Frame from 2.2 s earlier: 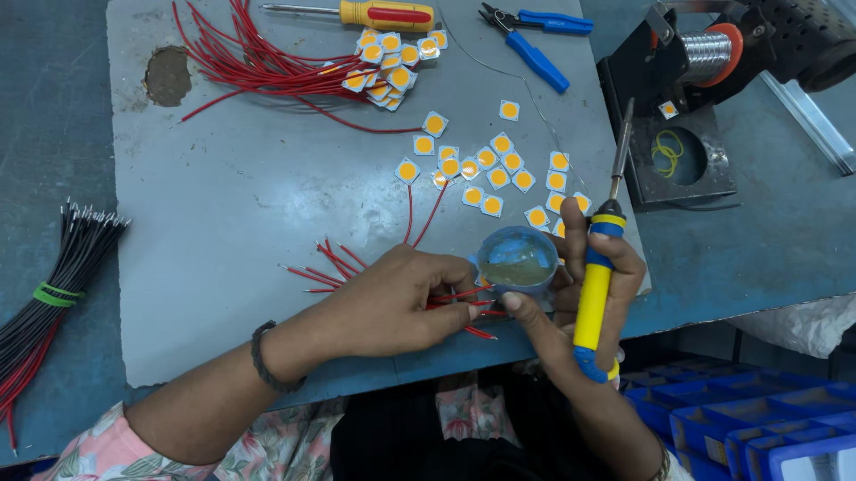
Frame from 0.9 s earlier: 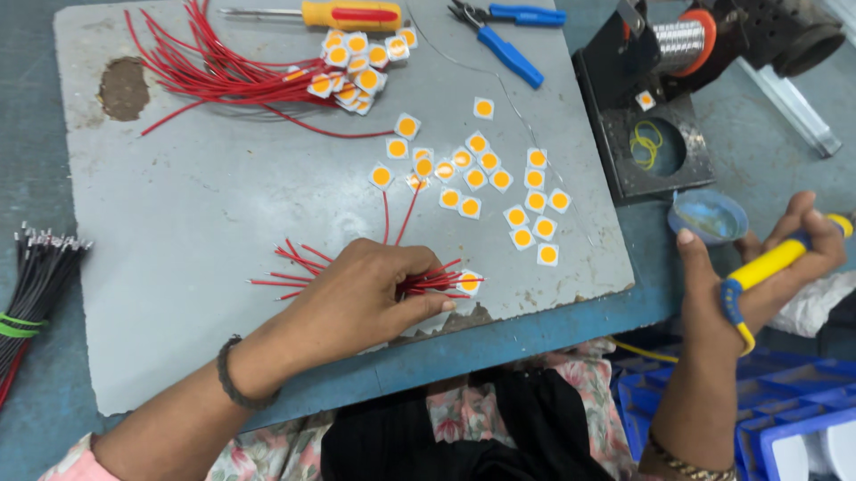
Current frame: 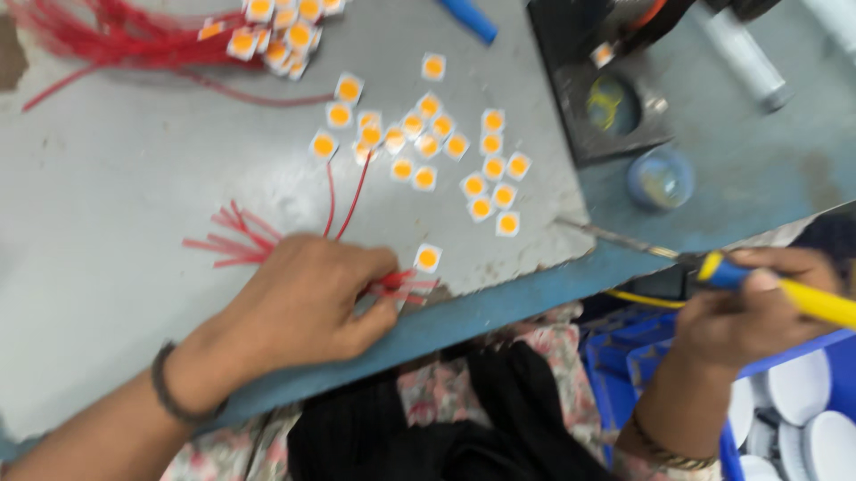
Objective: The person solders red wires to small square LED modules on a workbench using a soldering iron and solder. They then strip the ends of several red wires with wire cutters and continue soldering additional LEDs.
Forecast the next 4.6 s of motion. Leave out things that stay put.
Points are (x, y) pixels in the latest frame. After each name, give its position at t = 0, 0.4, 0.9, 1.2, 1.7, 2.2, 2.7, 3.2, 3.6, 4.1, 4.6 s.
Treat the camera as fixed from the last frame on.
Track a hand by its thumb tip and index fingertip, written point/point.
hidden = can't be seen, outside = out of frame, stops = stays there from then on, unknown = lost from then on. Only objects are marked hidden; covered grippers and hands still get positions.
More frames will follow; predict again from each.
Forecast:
yellow and blue soldering iron: (736, 274) (732, 264) (737, 265) (734, 260) (723, 251) (714, 222) (718, 225) (690, 240) (645, 262) (606, 269) (595, 266)
small bunch of red wires: (314, 267) (313, 256) (312, 253) (312, 254) (310, 256) (307, 247) (328, 248) (322, 245) stops
square yellow LED module: (427, 258) (427, 258) (427, 258) (427, 258) (427, 258) (427, 258) (427, 258) (427, 258) (420, 245) stops
left hand: (388, 301)/(376, 285) (385, 296)/(387, 276) (383, 298)/(387, 276) (381, 301)/(383, 279) (375, 302)/(379, 278) (373, 295)/(375, 275) (392, 296)/(391, 268) (387, 289)/(397, 246) (379, 288)/(388, 248) (373, 273)/(388, 245) (380, 280)/(382, 249)
right hand: (767, 281)/(754, 273) (755, 265)/(736, 255) (757, 267)/(742, 255) (753, 259)/(739, 247) (744, 249)/(731, 240) (750, 217)/(735, 207) (758, 212)/(718, 218) (735, 232)/(687, 232) (678, 264)/(652, 249) (621, 273)/(609, 256) (604, 268)/(596, 246)

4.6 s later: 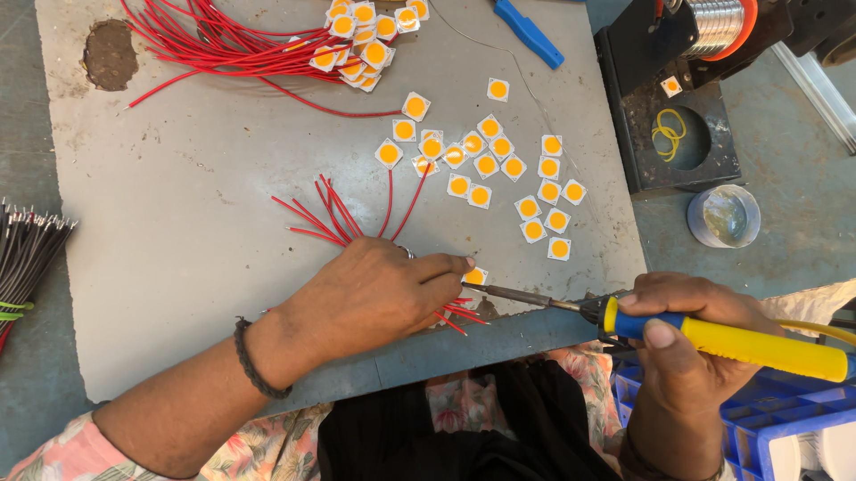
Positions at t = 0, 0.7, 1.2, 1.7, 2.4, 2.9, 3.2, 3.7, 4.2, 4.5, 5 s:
yellow and blue soldering iron: (649, 325) (641, 322) (637, 329) (639, 327) (638, 247) (586, 249) (538, 251) (526, 264) (527, 271) (581, 294) (691, 357)
small bunch of red wires: (384, 270) (379, 272) (375, 276) (377, 277) (252, 229) (282, 231) (371, 264) (379, 293) stops
square yellow LED module: (475, 277) (471, 280) (467, 283) (467, 283) (366, 212) (391, 200) (385, 185) stops
square yellow LED module: (534, 230) (534, 230) (534, 230) (534, 230) (534, 230) (508, 259) (486, 275) (473, 295) (475, 298) (473, 296) (480, 293)
left hand: (436, 312)/(441, 283) (432, 313)/(437, 287) (432, 317)/(434, 290) (432, 318)/(432, 293) (347, 243)/(336, 228) (356, 222)/(348, 211) (428, 271)/(443, 244) (443, 326)/(447, 302) (442, 330)/(449, 303) (439, 334)/(454, 297) (443, 325)/(456, 297)
right hand: (658, 329)/(650, 304) (652, 323)/(645, 301) (644, 332)/(636, 311) (649, 327)/(642, 301) (610, 298)/(620, 262) (540, 282)/(570, 270) (494, 290)/(521, 270) (479, 312)/(507, 283) (482, 314)/(508, 294) (552, 316)/(570, 272) (719, 360)/(714, 339)

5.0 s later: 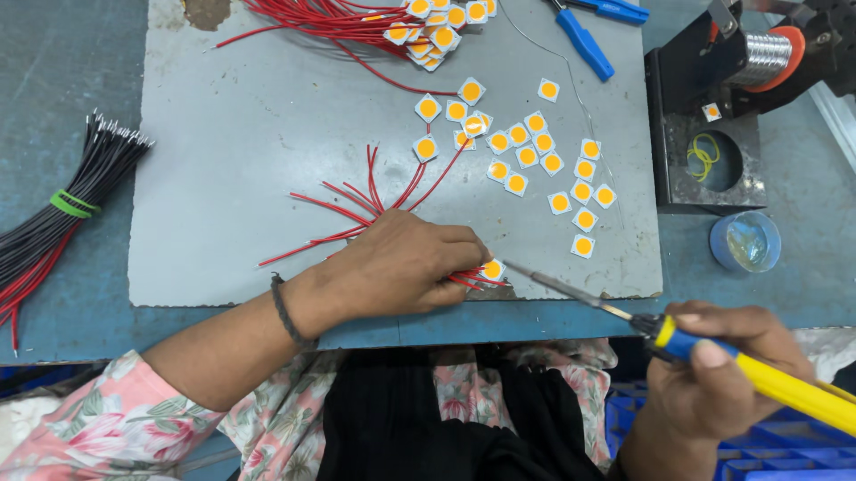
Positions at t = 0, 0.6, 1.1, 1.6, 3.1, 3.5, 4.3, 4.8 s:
yellow and blue soldering iron: (689, 347) (662, 344) (679, 340) (656, 333) (488, 99) (468, 96) (569, 203) (534, 201)
small bunch of red wires: (408, 250) (407, 252) (409, 249) (407, 248) (250, 209) (236, 209) (404, 206) (392, 209)
square yellow LED module: (494, 270) (494, 269) (494, 268) (495, 265) (353, 198) (333, 208) (344, 141) (344, 141)
square yellow LED module: hidden hidden hidden hidden (411, 133) (443, 165) (505, 226) (476, 224)
left hand: (458, 289)/(474, 265) (462, 289)/(474, 267) (461, 288)/(472, 269) (458, 286)/(470, 269) (324, 222)/(322, 204) (305, 210)/(309, 189) (455, 232)/(459, 210) (436, 242)/(441, 225)
right hand: (716, 350)/(713, 334) (664, 331)/(659, 312) (677, 330)/(678, 308) (645, 324)/(644, 308) (448, 160)/(463, 101) (428, 155)/(441, 91) (500, 236)/(550, 203) (484, 242)/(507, 209)

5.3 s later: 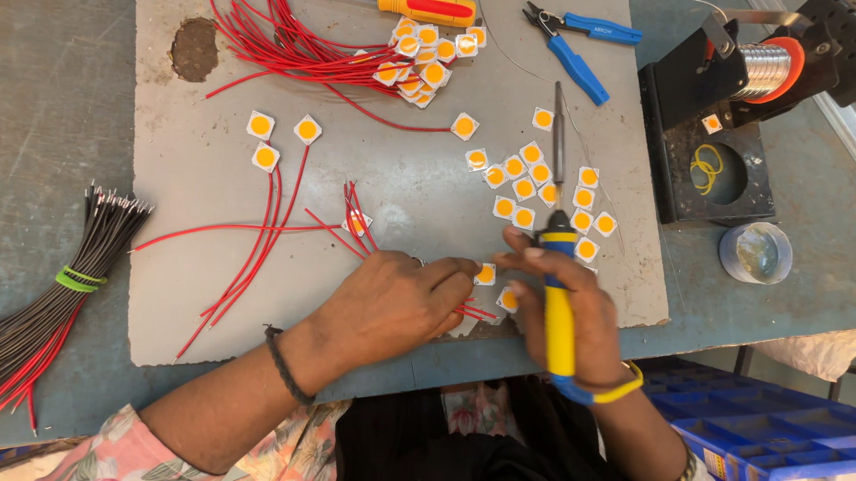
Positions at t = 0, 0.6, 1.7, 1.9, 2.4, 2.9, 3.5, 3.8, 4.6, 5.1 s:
yellow and blue soldering iron: (558, 251) (702, 332) (640, 348) (644, 349) (666, 347) (555, 284) (559, 284) (558, 278) (541, 294) (740, 351)
small bunch of red wires: (401, 274) (405, 284) (405, 287) (406, 286) (405, 286) (391, 260) (403, 293) (401, 297) (409, 304) (410, 304)
square yellow LED module: (484, 274) (484, 275) (484, 276) (484, 274) (483, 274) (482, 211) (473, 211) stops
square yellow LED module: (510, 299) (510, 299) (510, 299) (510, 299) (510, 299) (510, 299) (506, 306) (501, 300) (492, 310) (493, 309)
left hand: (454, 316)/(456, 283) (448, 309)/(447, 300) (450, 309)/(445, 302) (450, 310)/(445, 303) (451, 309)/(445, 301) (459, 268)/(459, 251) (457, 320)/(458, 298) (456, 326)/(456, 308) (461, 347)/(464, 321) (461, 339)/(465, 315)
right hand: (514, 281)/(534, 255) (718, 339)/(717, 325) (630, 346)/(633, 324) (640, 348)/(643, 323) (661, 349)/(665, 329) (524, 325)/(534, 301) (514, 322)/(540, 299) (509, 313)/(539, 290) (498, 324)/(522, 304) (724, 372)/(748, 334)

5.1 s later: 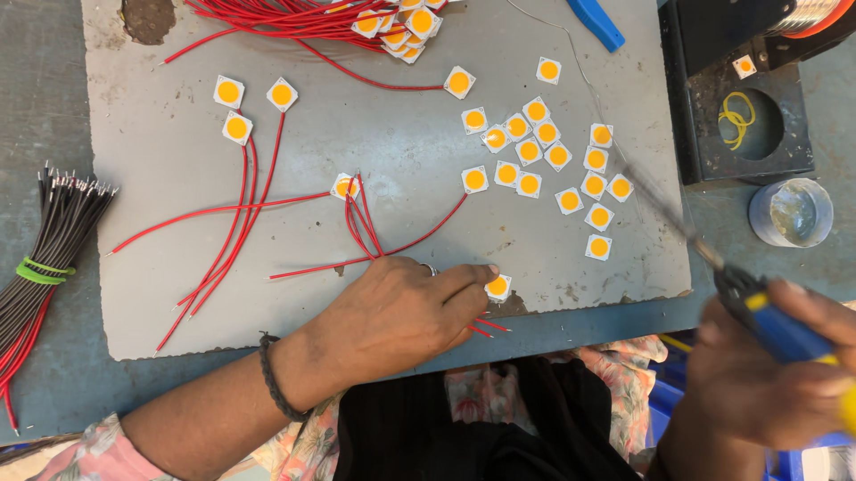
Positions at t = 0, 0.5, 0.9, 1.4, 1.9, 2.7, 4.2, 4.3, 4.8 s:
yellow and blue soldering iron: (776, 323) (687, 362) (679, 371) (665, 390) (680, 377) (803, 330) (839, 273) (838, 277) (838, 296)
small bunch of red wires: (408, 283) (407, 282) (407, 282) (410, 283) (409, 281) (409, 279) (409, 283) (409, 282) (375, 248)
square yellow LED module: (498, 286) (499, 285) (498, 284) (499, 284) (498, 282) (496, 284) (502, 286) (503, 285) (464, 218)
left hand: (464, 318)/(468, 293) (466, 317)/(466, 299) (464, 317)/(466, 301) (469, 316)/(466, 301) (468, 316)/(462, 303) (464, 325)/(462, 304) (474, 328)/(476, 300) (474, 328)/(476, 300) (442, 266)/(430, 252)
right hand: (756, 346)/(784, 304) (703, 368)/(694, 345) (680, 369)/(687, 343) (645, 399)/(654, 372) (662, 386)/(668, 353) (844, 356)/(831, 329) outside outside outside

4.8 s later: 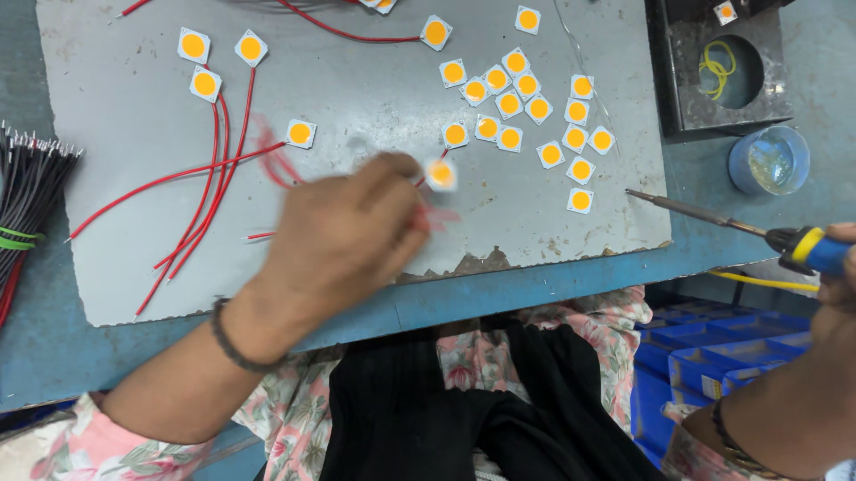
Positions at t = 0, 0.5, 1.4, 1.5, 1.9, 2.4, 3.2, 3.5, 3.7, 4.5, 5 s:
yellow and blue soldering iron: (805, 247) (766, 239) (559, 157) (546, 165) (536, 195) (543, 207) (685, 307) (672, 302) (666, 312) (737, 237) (594, 201)
small bunch of red wires: (350, 203) (261, 129) (382, 225) (387, 231) (395, 243) (396, 243) (403, 242) (402, 241) (403, 242) (396, 237) (371, 191)
square yellow LED module: (440, 175) (357, 45) (369, 47) stops
square yellow LED module: (579, 200) (579, 200) (497, 195) (496, 200) (493, 233) (491, 241) (492, 238) (493, 238) (491, 238) (487, 237) (455, 136)
square yellow LED module: (580, 170) (580, 170) (580, 170) (580, 170) (580, 170) (580, 170) (580, 170) (580, 170) (580, 170) (580, 170) (527, 210)
left hand: (418, 221)/(405, 205) (322, 127)/(319, 105) (444, 261)/(439, 245) (443, 271)/(442, 251) (446, 283)/(441, 266) (458, 282)/(455, 254) (464, 272)/(458, 257) (464, 273)/(458, 258) (463, 276)/(456, 261) (454, 272)/(452, 247) (432, 211)/(438, 190)
right hand: (854, 254)/(844, 252) (799, 253)/(794, 228) (524, 211)/(528, 181) (512, 217)/(514, 186) (502, 239)/(503, 216) (501, 251)/(514, 222) (700, 313)/(696, 296) (675, 308)/(670, 287) (663, 316)/(668, 288) (756, 274)/(754, 221) (546, 237)/(575, 207)

